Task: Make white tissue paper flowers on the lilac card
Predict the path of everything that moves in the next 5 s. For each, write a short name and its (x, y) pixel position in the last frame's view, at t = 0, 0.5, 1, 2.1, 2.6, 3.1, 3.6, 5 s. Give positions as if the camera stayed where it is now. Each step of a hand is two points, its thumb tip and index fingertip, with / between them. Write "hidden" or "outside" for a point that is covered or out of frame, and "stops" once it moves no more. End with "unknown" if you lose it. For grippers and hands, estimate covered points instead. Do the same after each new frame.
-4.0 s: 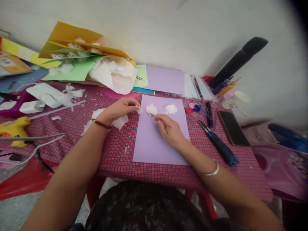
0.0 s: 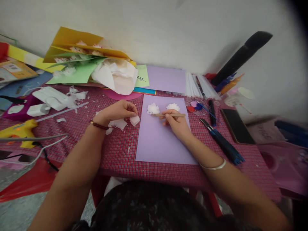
small white tissue piece: (135, 120) (142, 111) (139, 115) hidden (133, 113) (134, 110) (138, 108) (142, 110)
left hand: (137, 116)/(137, 117) (142, 108)/(141, 109) (138, 113)/(137, 113) unknown

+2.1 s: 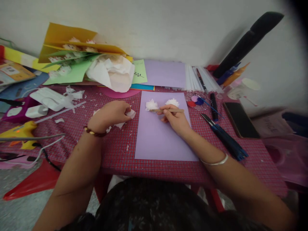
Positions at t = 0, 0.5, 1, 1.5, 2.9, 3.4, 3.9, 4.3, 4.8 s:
small white tissue piece: hidden (131, 110) (131, 108) (136, 106) (139, 107) (132, 112) (142, 115) stops

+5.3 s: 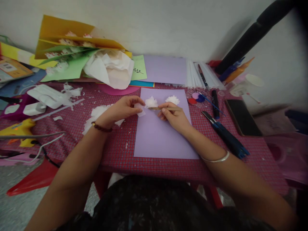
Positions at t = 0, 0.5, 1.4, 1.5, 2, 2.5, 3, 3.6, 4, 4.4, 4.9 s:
thin wooden brush: (166, 108) (166, 108) (172, 107) (169, 107) (170, 107) (161, 114) (158, 119) (165, 114) (163, 114) (162, 114) (164, 112)
small white tissue piece: (142, 112) (141, 109) (150, 105) (151, 106) (151, 106) (146, 111) (144, 113) (143, 113) (143, 113) (141, 107) (147, 108)
left hand: (143, 111)/(145, 107) (142, 105)/(144, 97) (147, 109)/(150, 102) (148, 108)/(150, 102) (148, 108)/(151, 102) (144, 108)/(147, 104) (141, 109)/(145, 108) (138, 111)/(140, 108) (138, 112)/(143, 111) (140, 109)/(139, 109) (141, 108)/(144, 98)
right hand: (161, 108)/(159, 109) (162, 107)/(159, 107) (167, 104)/(165, 106) (165, 106)/(162, 107) (164, 105)/(162, 107) (160, 115)/(153, 114) (156, 119)/(151, 120) (161, 114)/(155, 115) (160, 115)/(155, 114) (160, 115)/(154, 114) (160, 113)/(155, 112)

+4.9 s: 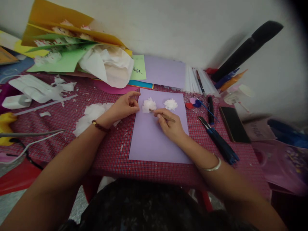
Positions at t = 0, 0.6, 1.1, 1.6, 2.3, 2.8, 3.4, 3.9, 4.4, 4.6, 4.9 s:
small white tissue piece: (145, 109) (144, 110) (139, 103) (145, 111) (144, 113) (144, 111) (142, 112) (143, 112) (147, 111) stops
left hand: (139, 109)/(142, 99) (142, 112)/(144, 111) (135, 102)/(137, 105) (141, 110)/(141, 112) (140, 111)/(141, 112) (141, 111)/(140, 112) (141, 113)/(141, 112) (142, 111)/(141, 112) (143, 110)/(144, 110) stops

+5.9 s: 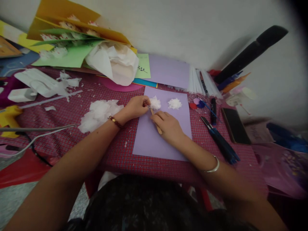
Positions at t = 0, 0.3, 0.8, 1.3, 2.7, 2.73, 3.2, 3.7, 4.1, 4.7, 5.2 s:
thin wooden brush: (156, 122) (157, 120) (156, 120) (159, 119) (163, 117) (165, 115) (180, 107) (182, 106) (176, 104) (188, 105) (223, 123)
left hand: (145, 108)/(149, 107) (146, 108)/(150, 106) (144, 107)/(148, 102) (147, 105)/(150, 101) (149, 106)/(152, 108) (149, 106)/(152, 108) unknown
right hand: (156, 121)/(151, 121) (157, 120)/(152, 119) (157, 120)/(152, 119) (158, 118)/(152, 116) (161, 115)/(155, 112) (164, 114)/(157, 111) (177, 101)/(170, 108) (180, 100)/(173, 104) (173, 99)/(169, 98) (184, 103)/(179, 103) (219, 120)/(211, 117)

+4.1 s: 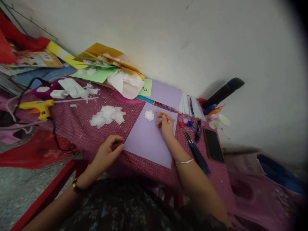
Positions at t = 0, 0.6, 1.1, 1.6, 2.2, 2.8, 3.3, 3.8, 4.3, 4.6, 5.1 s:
thin wooden brush: (165, 118) (173, 120) (187, 133) (197, 138) (208, 144) (154, 130) (156, 130) (151, 128) (163, 119) (158, 124) (161, 119)
lilac card with white tissue flowers: (154, 132) (153, 131) (158, 130) (156, 111) (157, 138) (148, 142) stops
small white tissue piece: hidden hidden hidden hidden hidden hidden (110, 106) (132, 99) (148, 108) (148, 109) (149, 112)
left hand: (125, 144)/(124, 142) (139, 122)/(134, 114) (141, 124)/(139, 126) (133, 104)/(134, 104) (136, 126)/(137, 126) (116, 121)/(117, 123) (111, 108)/(113, 109) (130, 101)/(132, 99) (145, 108)/(145, 109) (145, 110)/(146, 110) (146, 112)/(147, 112)
right hand: (163, 114)/(161, 113) (170, 118)/(167, 118) (186, 131)/(181, 128) (178, 145)/(172, 141) (202, 138)/(201, 133) (151, 127)/(148, 130) (153, 129)/(149, 130) (153, 128)/(147, 129) (160, 119)/(157, 117) (156, 123)/(151, 120) (160, 120)/(156, 116)

